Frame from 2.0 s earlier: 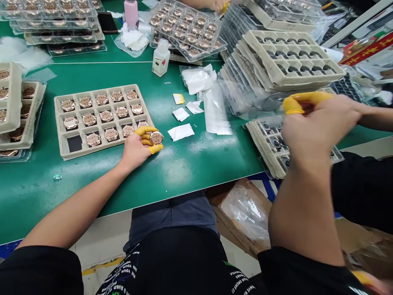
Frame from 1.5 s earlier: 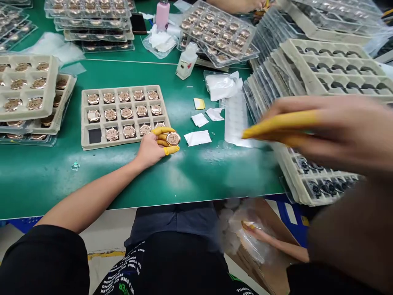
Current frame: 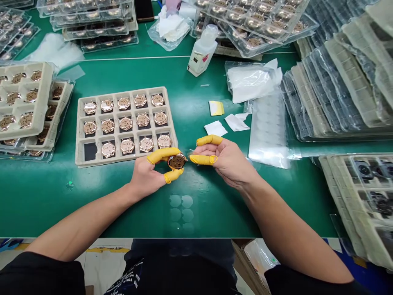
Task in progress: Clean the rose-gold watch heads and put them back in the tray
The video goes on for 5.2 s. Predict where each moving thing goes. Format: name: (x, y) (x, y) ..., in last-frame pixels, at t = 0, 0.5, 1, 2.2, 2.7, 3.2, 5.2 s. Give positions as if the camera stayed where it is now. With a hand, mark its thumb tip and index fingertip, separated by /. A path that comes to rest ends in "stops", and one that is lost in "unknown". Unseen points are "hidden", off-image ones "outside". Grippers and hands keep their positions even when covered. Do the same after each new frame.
right hand: (190, 166)/(195, 146) (188, 163)/(191, 156) (203, 166)/(200, 167) (190, 161)/(192, 151) (196, 164)/(197, 162) (179, 158)/(183, 159) (207, 118)/(213, 115)

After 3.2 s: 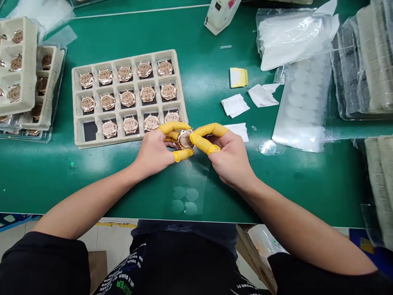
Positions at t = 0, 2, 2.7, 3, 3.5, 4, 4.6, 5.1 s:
small yellow cloth: (239, 77) (235, 78) (202, 142) (204, 141) (197, 140) (196, 130) (189, 144) (205, 136)
right hand: (189, 137)/(193, 139) (225, 88)/(234, 83) (195, 145)/(196, 143) (196, 142)/(199, 142) (210, 139)/(194, 141) (207, 131)/(193, 130) (197, 140)/(189, 145) (207, 135)/(198, 136)

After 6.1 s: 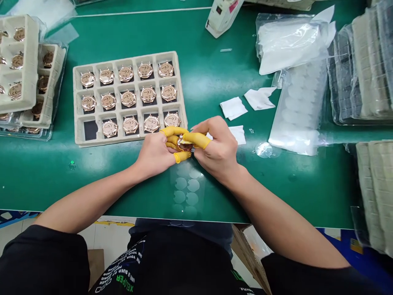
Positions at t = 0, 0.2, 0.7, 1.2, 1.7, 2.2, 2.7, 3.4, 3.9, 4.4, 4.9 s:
rose-gold watch head: (185, 143) (187, 142) (186, 141) (186, 140) (186, 142) (186, 143) (186, 145) (190, 146) (96, 120) (90, 132) (90, 132)
small yellow cloth: (187, 141) (197, 151) (202, 148) (199, 149) (202, 143) (202, 137) (196, 143) (216, 112) stops
left hand: (190, 158)/(190, 137) (190, 156)/(190, 134) (191, 157)/(190, 134) (192, 158)/(191, 135) (191, 157)/(191, 135) (189, 157)/(190, 135) (189, 158)/(190, 136) (193, 160)/(197, 138) (187, 153)/(189, 146) (189, 154)/(193, 140) (187, 152)/(191, 139)
right hand: (203, 140)/(193, 149) (212, 145)/(199, 149) (209, 145)/(201, 151) (206, 145)/(202, 151) (214, 140)/(204, 142) (213, 141)/(200, 142) (213, 142)/(201, 148) (195, 144)/(196, 123) (101, 116)/(99, 117) (175, 94)/(175, 86) (167, 100)/(169, 86)

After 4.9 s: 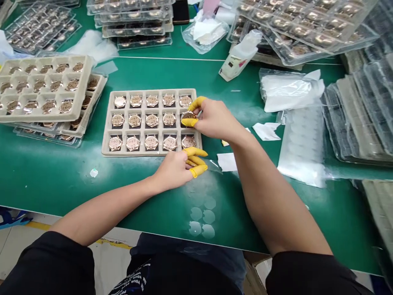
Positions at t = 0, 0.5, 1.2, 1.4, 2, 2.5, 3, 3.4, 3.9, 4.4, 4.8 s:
rose-gold watch head: (188, 117) (204, 159) stops
white cleaning wipe: (227, 161) (227, 161) (237, 152) (231, 151) (216, 162) (214, 162) (214, 167) (214, 156) (219, 160) (211, 160) (219, 168)
left hand: (203, 170)/(207, 158) (209, 178)/(207, 154) (207, 173)/(204, 152) stops
right hand: (188, 122)/(191, 111) (198, 167)/(200, 151) (248, 153)/(252, 153) (240, 148)/(246, 150) (217, 162)/(212, 160) (207, 159)/(206, 160) (207, 159)/(205, 159) (210, 161)/(210, 161) (209, 159)/(208, 158) (208, 160)/(208, 159) (208, 161)/(207, 161)

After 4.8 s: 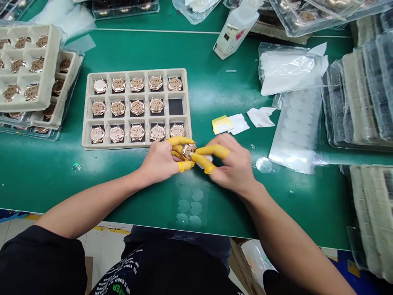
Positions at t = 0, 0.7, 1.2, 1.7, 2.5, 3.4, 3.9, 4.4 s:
rose-gold watch head: (189, 151) (188, 148) (189, 149) (187, 147) (188, 149) (190, 152) (192, 156) (194, 160)
clear sheet of round protective films: (191, 195) (193, 192) (189, 194) (189, 192) (192, 196) (202, 198) stops
white cleaning wipe: (204, 159) (285, 6) outside outside (200, 155) (227, 130) stops
left hand: (192, 166)/(194, 144) (191, 163)/(191, 143) (192, 165)/(192, 145) (192, 163)/(191, 142) (192, 164)/(193, 142) (191, 160)/(194, 144) (194, 167)/(197, 148) (195, 169)/(200, 152)
right hand: (194, 152)/(194, 151) outside/(283, 15) outside/(279, 4) outside (193, 150)/(191, 149) (195, 151)/(195, 133) (202, 150)/(196, 135) (205, 157)/(199, 156)

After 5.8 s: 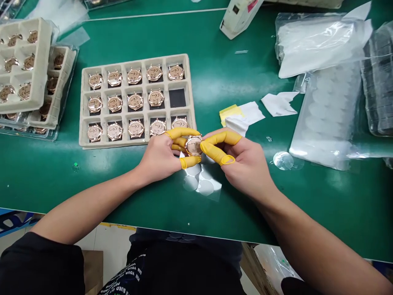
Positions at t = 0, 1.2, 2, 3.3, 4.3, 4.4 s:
clear sheet of round protective films: (195, 193) (195, 191) (190, 198) (186, 200) (185, 206) (183, 205)
small yellow cloth: (230, 113) (230, 113) (230, 113) (207, 150) (198, 152) (198, 152)
white cleaning wipe: (236, 125) (236, 125) (243, 130) (249, 120) stops
right hand: (199, 148)/(202, 149) (198, 147)/(203, 148) (239, 131)/(241, 131) (203, 153)/(206, 153) (205, 151)/(200, 153) (207, 150)/(197, 155)

